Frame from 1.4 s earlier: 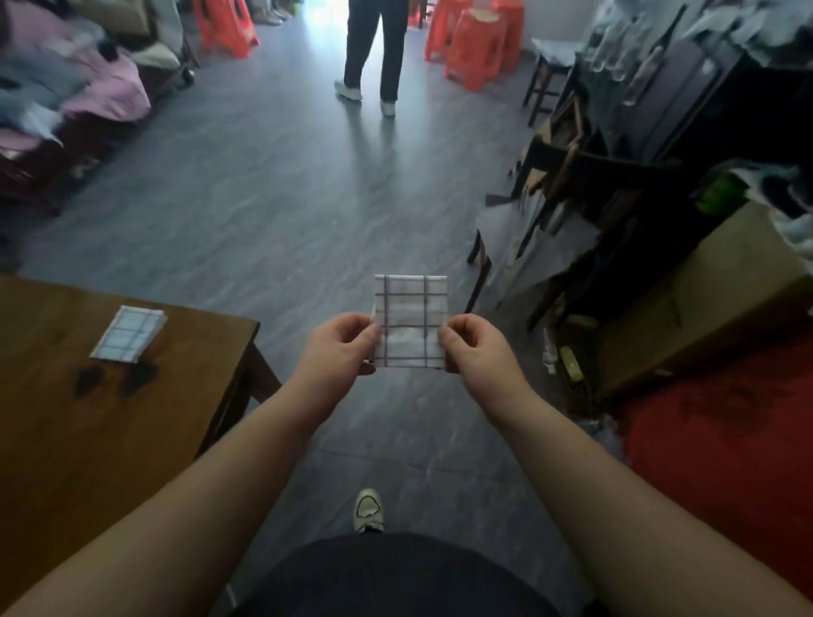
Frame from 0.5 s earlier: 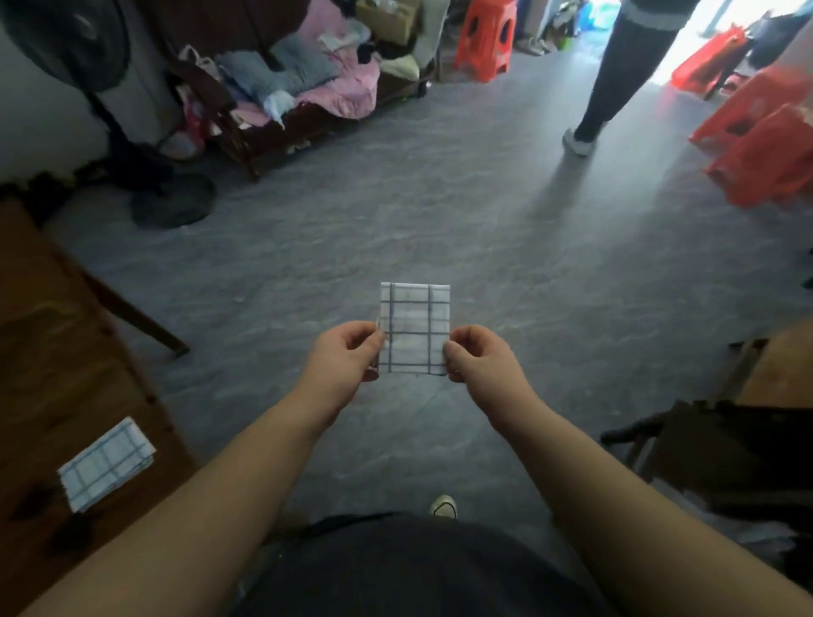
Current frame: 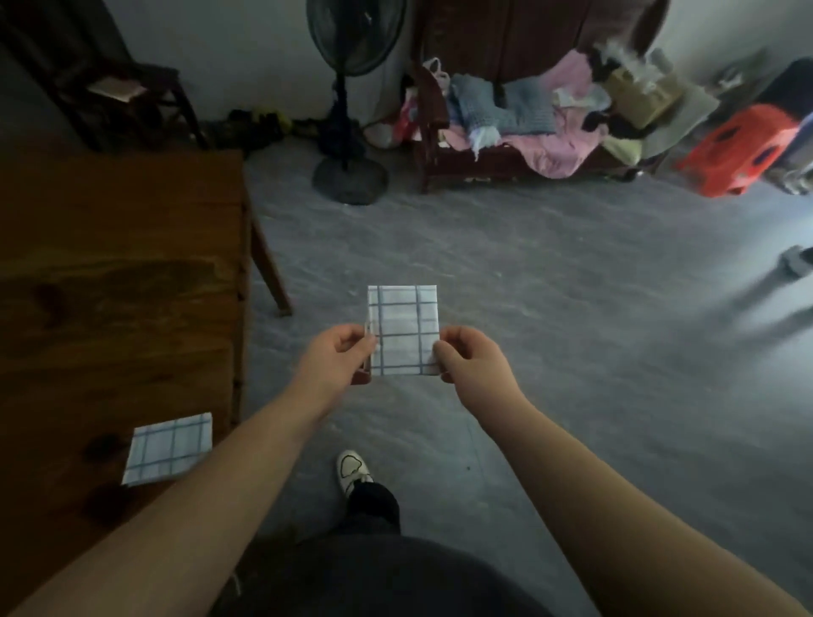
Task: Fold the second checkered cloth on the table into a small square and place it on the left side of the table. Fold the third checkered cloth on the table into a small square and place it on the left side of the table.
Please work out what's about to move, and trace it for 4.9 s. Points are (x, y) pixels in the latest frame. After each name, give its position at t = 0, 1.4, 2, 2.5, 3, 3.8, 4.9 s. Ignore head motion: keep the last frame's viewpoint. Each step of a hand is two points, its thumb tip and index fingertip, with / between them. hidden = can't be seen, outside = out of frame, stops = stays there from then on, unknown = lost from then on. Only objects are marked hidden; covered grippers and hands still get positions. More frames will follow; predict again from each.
small folded checkered cloth: (404, 329) (163, 358) (157, 356) stops
left hand: (371, 338)/(375, 339) (164, 364)/(157, 362) (152, 386)/(122, 394) outside outside unknown
right hand: (438, 343)/(431, 344) (173, 330)/(167, 333) (160, 340)/(139, 346) (82, 573)/(4, 616) outside unknown

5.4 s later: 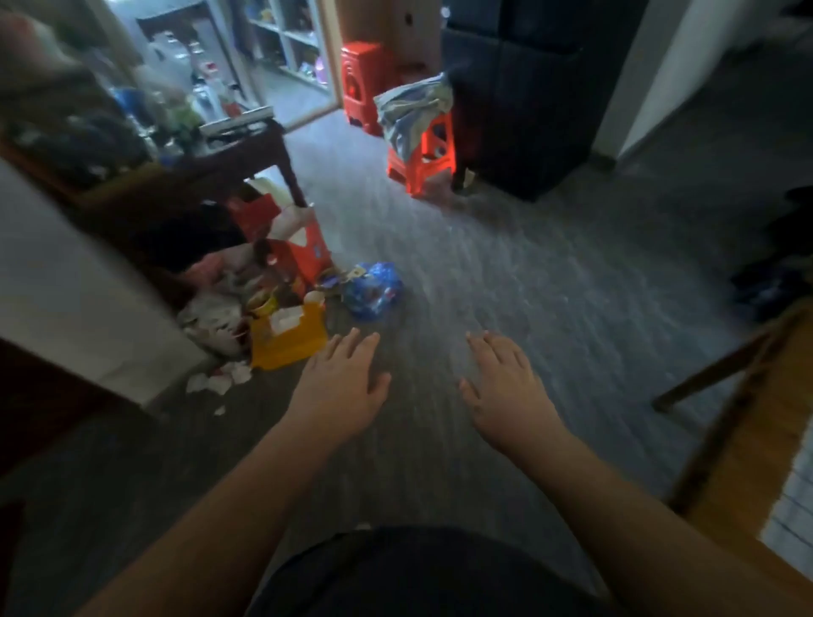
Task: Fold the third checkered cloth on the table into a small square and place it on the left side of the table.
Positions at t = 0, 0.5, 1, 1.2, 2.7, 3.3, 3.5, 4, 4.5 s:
white checkered cloth: (794, 515) (794, 515) (794, 515) (794, 515) outside outside outside outside (812, 509)
left hand: (388, 369)/(374, 324) (520, 237)/(524, 211) (663, 242)/(686, 226) (749, 277)/(779, 265) (781, 361)/(789, 372) outside outside outside outside
right hand: (460, 377)/(474, 334) (573, 267)/(605, 250) (704, 294)/(752, 299) (778, 336)/outside (722, 449)/(735, 451) (746, 417)/(753, 413) (787, 408)/(795, 406) outside outside

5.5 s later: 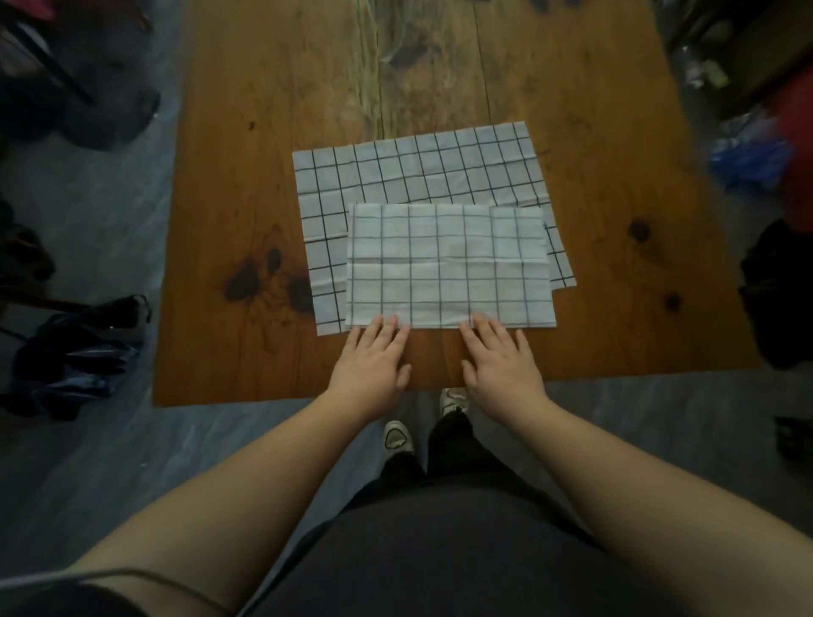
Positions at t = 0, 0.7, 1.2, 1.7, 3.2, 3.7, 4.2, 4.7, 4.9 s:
white checkered cloth: (450, 265) (448, 266) (449, 267) (452, 267) (454, 296) (409, 343) (426, 414) (539, 384) (622, 355)
left hand: (410, 359)/(404, 316) (407, 362)/(403, 319) (440, 367)/(430, 322) (397, 360)/(390, 319) (416, 332)/(422, 321) (378, 303)/(391, 294) (379, 316)/(416, 317) (563, 297)/(576, 307) (632, 265)/(636, 271)
right hand: (463, 357)/(466, 318) (478, 355)/(482, 317) (459, 364)/(461, 324) (527, 354)/(531, 320) (515, 337)/(510, 330) (437, 313)/(428, 271) (462, 338)/(457, 336) (586, 318)/(578, 330) (688, 293)/(668, 304)

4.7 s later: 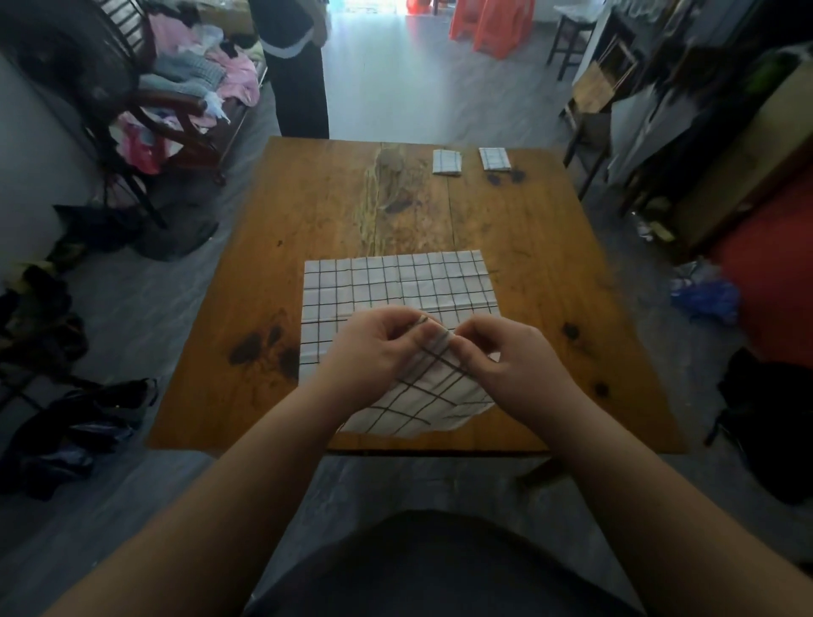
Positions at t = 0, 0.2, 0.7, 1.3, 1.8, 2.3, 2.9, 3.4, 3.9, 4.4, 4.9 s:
white checkered cloth: (423, 384) (483, 372) (609, 378) (564, 329) (522, 308) (496, 314) (490, 322) (533, 333) (569, 347) (553, 344) (550, 340)
left hand: (433, 325)/(444, 333) (481, 312)/(488, 318) (611, 312)/(612, 317) (537, 247)/(541, 255) (520, 244)/(529, 251) (463, 236)/(474, 245) (439, 238)/(448, 249) (467, 294)/(469, 279) (534, 308)/(528, 313) (520, 315)/(522, 317) (517, 304)/(520, 310)
right hand: (450, 340)/(448, 350) (515, 330)/(508, 338) (615, 323)/(607, 333) (638, 321)/(637, 329) (577, 319)/(571, 300) (548, 319)/(548, 319) (546, 317)/(542, 301) (552, 298)/(554, 278) (576, 302)/(572, 267) (567, 301)/(556, 280) (564, 298)/(563, 278)

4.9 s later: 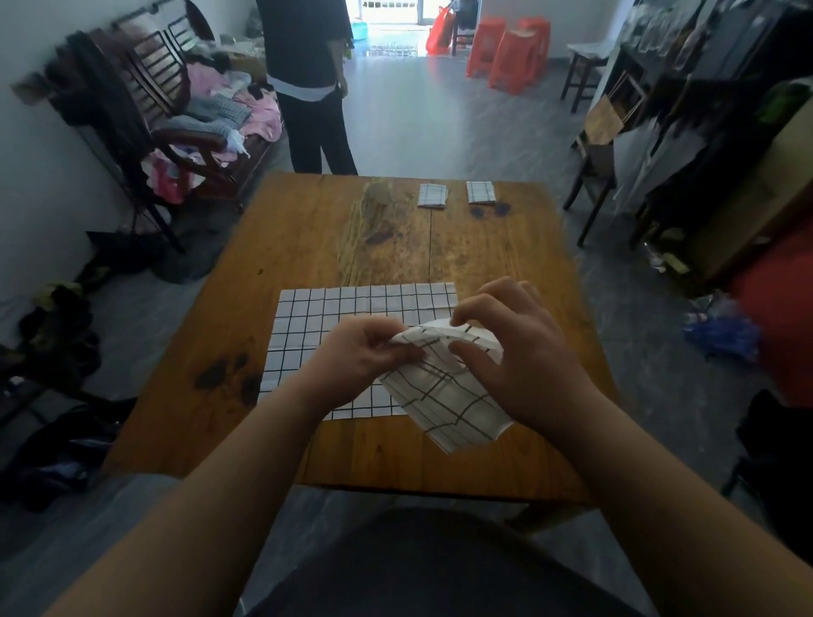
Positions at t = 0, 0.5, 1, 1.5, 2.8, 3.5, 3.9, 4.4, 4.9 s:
white checkered cloth: (445, 384) (444, 386) (446, 381) (437, 392) (399, 404) (320, 409) (282, 400) (258, 403) (258, 386)
left hand: (419, 346)/(422, 351) (425, 348)/(422, 356) (431, 345)/(437, 345) (433, 338)/(420, 358) (342, 357)/(342, 333) (277, 369)/(291, 363) (240, 364)/(253, 356) (220, 362)/(236, 357) (212, 357)/(225, 348)
right hand: (454, 342)/(455, 321) (446, 326)/(445, 326) (473, 303)/(469, 307) (460, 318)/(459, 310) (461, 356)/(453, 346) (387, 367)/(384, 352) (347, 365)/(348, 341) (317, 362)/(313, 343) (313, 362)/(309, 350)

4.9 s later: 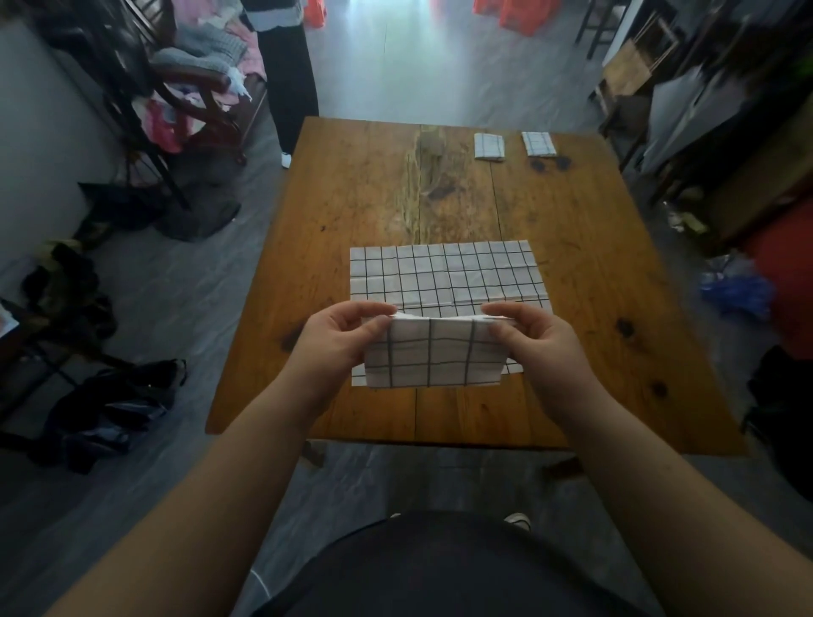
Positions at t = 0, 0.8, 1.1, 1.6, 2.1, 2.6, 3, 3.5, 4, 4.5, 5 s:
white checkered cloth: (436, 350) (440, 361) (434, 381) (449, 391) (441, 374) (445, 371) (441, 378) (442, 379) (433, 355) (439, 353) (412, 370)
left hand: (384, 320)/(393, 310) (402, 328)/(406, 326) (432, 327)/(436, 323) (424, 350)/(435, 350) (407, 328)/(418, 326) (405, 326)/(418, 321) (406, 324)/(418, 331) (431, 328)/(433, 311) (410, 285)/(413, 294) (434, 337)/(439, 340) (392, 305)/(396, 309)
right hand: (494, 324)/(485, 312) (498, 348)/(493, 346) (448, 351)/(444, 357) (452, 349)/(444, 347) (480, 327)/(461, 337) (484, 320)/(468, 331) (482, 330)/(462, 338) (462, 347)/(456, 359) (492, 334)/(485, 350) (449, 347)/(441, 317) (468, 361)/(459, 373)

